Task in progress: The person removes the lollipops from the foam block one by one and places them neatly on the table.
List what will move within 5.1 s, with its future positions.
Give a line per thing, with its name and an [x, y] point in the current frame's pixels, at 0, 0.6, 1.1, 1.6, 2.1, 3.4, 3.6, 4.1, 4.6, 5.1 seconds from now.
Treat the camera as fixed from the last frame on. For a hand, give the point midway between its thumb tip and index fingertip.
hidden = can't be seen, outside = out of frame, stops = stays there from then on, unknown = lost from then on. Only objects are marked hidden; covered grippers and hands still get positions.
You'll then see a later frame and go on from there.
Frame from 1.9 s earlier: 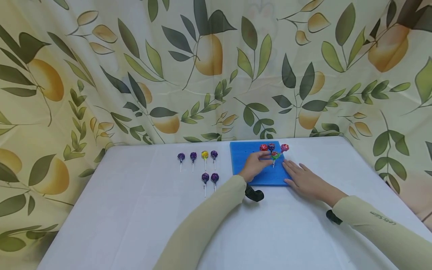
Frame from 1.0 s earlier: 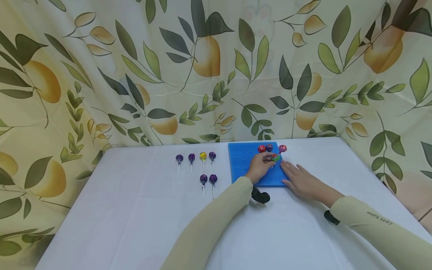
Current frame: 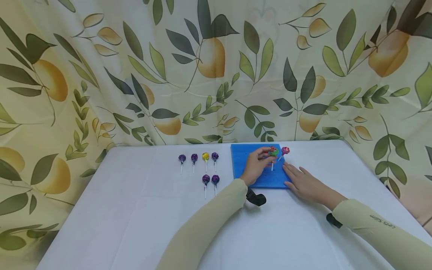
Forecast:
green lollipop: [273, 153] [262, 157] [233, 160] [210, 162] [196, 172] [193, 180] stops
left hand: [282, 153] [269, 157] [240, 161] [217, 163] [204, 173] [200, 182] [200, 182] [199, 180] [202, 172] [202, 177]

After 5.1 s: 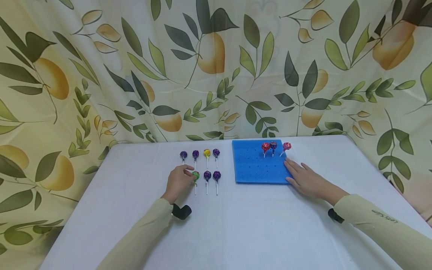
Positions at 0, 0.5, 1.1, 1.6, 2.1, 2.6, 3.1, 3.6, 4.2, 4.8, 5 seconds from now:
red lollipop: [265, 148] [265, 148] [265, 148] [266, 147] [266, 147] [263, 142] [258, 140] [237, 145] [198, 155] [178, 168] [179, 172]
left hand: [203, 174] [214, 155] [263, 147] [272, 151] [273, 149] [271, 145] [266, 144] [246, 151] [209, 161] [187, 175] [187, 179]

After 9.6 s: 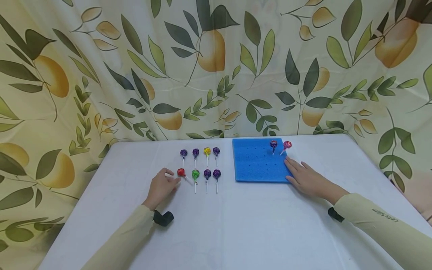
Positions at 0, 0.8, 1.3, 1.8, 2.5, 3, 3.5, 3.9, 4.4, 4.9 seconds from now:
left hand: [185, 178] [193, 171] [194, 172] [190, 173] [194, 172] [193, 174] [188, 178] [190, 174] [195, 175] [194, 173]

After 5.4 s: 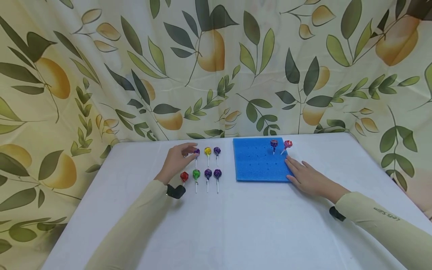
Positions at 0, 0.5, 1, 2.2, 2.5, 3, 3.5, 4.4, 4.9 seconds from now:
purple lollipop: [274, 144] [274, 144] [274, 144] [273, 137] [270, 134] [253, 137] [220, 141] [174, 160] [171, 172]
left hand: [207, 150] [251, 139] [275, 141] [283, 136] [279, 133] [262, 136] [229, 141] [184, 159] [180, 171]

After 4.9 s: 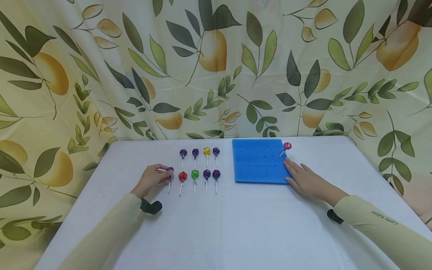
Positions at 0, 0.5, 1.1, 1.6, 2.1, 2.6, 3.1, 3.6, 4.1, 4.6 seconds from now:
left hand: [179, 171] [179, 175] [179, 177] [179, 176] [177, 173] [182, 150] [239, 140] [274, 142] [289, 142] [295, 145]

